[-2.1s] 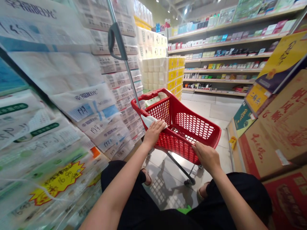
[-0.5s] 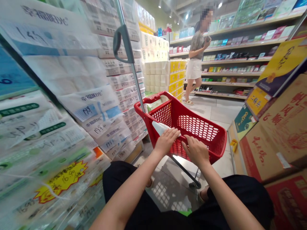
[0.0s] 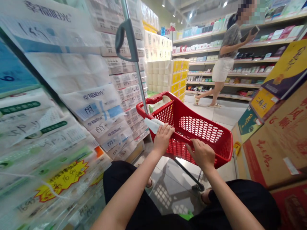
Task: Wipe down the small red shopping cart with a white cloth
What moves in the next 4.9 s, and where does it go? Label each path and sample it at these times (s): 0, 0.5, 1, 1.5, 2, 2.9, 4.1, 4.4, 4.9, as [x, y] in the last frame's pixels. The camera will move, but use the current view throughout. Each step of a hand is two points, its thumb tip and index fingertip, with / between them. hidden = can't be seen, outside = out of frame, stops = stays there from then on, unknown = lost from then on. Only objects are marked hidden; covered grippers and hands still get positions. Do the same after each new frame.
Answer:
white cloth: [155, 126] [170, 133] [148, 121] [162, 128] [161, 127] [180, 138] [179, 139] [175, 129] [182, 135]
left hand: [170, 135]/[175, 129] [183, 145]/[190, 137] [162, 130]/[168, 124] [169, 136]/[177, 130] [166, 136]/[172, 129] [186, 150]/[191, 140] [183, 150]/[189, 143] [171, 139]/[178, 130] [187, 148]/[194, 138]

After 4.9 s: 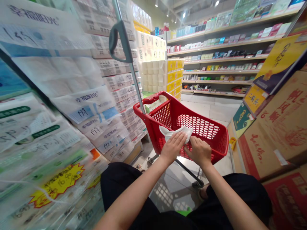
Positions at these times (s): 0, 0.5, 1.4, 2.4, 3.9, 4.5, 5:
small red shopping cart: [181, 128] [181, 127] [181, 128] [181, 127] [184, 127] [189, 124] [192, 126]
white cloth: [177, 134] [152, 115] [165, 127] [158, 127] [146, 123] [156, 120] [159, 115]
left hand: [182, 145]/[188, 136] [149, 123]/[155, 116] [172, 137]/[178, 131] [168, 137]/[173, 128] [158, 132]/[162, 124] [159, 132]/[162, 120] [159, 127]/[164, 116]
right hand: [188, 144]/[191, 142] [188, 145]/[189, 139] [189, 145]/[190, 139] [187, 136]/[185, 131] [171, 137]/[170, 128] [161, 136]/[163, 122] [170, 137]/[169, 129]

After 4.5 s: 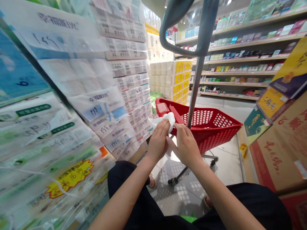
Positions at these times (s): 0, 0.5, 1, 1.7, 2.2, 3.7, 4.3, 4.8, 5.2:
small red shopping cart: [199, 128] [202, 129] [208, 131] [201, 130] [197, 132] [197, 134] [197, 134] [198, 134] [200, 134]
white cloth: [164, 121] [167, 117] [182, 136] [166, 128] [158, 130] [158, 135] [153, 133] [160, 135] [161, 128]
left hand: [168, 134]/[171, 122] [167, 129]/[173, 118] [185, 154]/[194, 140] [166, 138]/[174, 128] [163, 143]/[170, 135] [167, 148]/[172, 139] [157, 143]/[164, 133] [166, 148]/[175, 137] [155, 139]/[162, 124]
right hand: [170, 138]/[172, 125] [179, 140]/[177, 131] [193, 146]/[188, 137] [190, 135]/[186, 128] [181, 135]/[178, 130] [184, 138]/[177, 131] [182, 139]/[177, 132] [184, 140]/[179, 133] [187, 140]/[181, 133]

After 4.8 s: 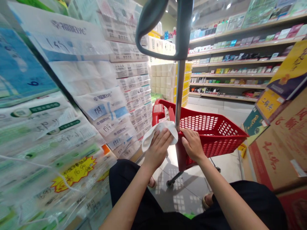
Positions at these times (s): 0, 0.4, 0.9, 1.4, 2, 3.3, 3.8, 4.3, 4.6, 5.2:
white cloth: [161, 132] [161, 126] [162, 127] [163, 119] [166, 131] [161, 128] [166, 135] [165, 126] [173, 127] [175, 126]
left hand: [166, 145]/[175, 134] [156, 136]/[162, 122] [164, 138]/[172, 129] [155, 124]/[164, 116] [171, 146]/[181, 137] [164, 139]/[170, 126] [166, 143]/[176, 132] [163, 129]/[169, 123] [178, 138]/[186, 131] [176, 135]/[182, 124]
right hand: [183, 137]/[179, 131] [186, 138]/[181, 131] [189, 139]/[183, 132] [189, 138]/[184, 132] [188, 138]/[183, 131] [187, 138]/[181, 131] [189, 137]/[183, 131] [192, 135]/[186, 131] [200, 132]/[196, 127] [188, 137]/[190, 123]

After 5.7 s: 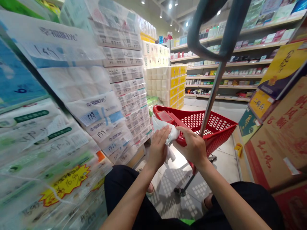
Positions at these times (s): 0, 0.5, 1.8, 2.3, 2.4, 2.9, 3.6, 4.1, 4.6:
small red shopping cart: [195, 131] [196, 131] [192, 136] [186, 137] [186, 138] [186, 131] [188, 127] [185, 126] [180, 126]
white cloth: [167, 131] [166, 119] [175, 132] [162, 129] [163, 130] [176, 126] [166, 117] [184, 121] [159, 120]
left hand: [167, 142]/[172, 130] [165, 125]/[174, 120] [176, 141]/[189, 136] [160, 136]/[169, 127] [162, 138]/[171, 128] [178, 137]/[185, 125] [170, 124]/[175, 115] [186, 128]/[193, 119] [162, 124]/[165, 116]
right hand: [175, 141]/[177, 128] [183, 146]/[186, 135] [203, 155]/[207, 150] [210, 153]/[207, 145] [207, 151]/[205, 144] [190, 134]/[199, 131] [191, 124]/[199, 121] [193, 125]/[201, 123] [187, 124]/[194, 118]

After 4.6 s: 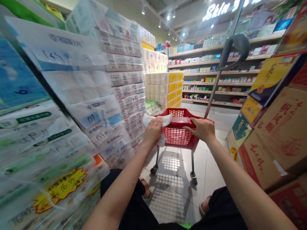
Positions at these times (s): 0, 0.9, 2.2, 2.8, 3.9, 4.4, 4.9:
white cloth: [158, 123] [162, 123] [159, 122] [170, 124] [171, 124] [173, 129] [192, 131]
left hand: [161, 127]/[165, 119] [164, 128]/[169, 120] [162, 128]/[167, 121] [180, 132]/[183, 121] [174, 129]/[175, 119] [171, 134]/[169, 115] [175, 127]/[173, 121]
right hand: [185, 127]/[192, 121] [184, 127]/[191, 121] [187, 128]/[193, 119] [191, 128]/[196, 122] [191, 124]/[195, 110] [181, 127]/[175, 120] [190, 125]/[190, 116]

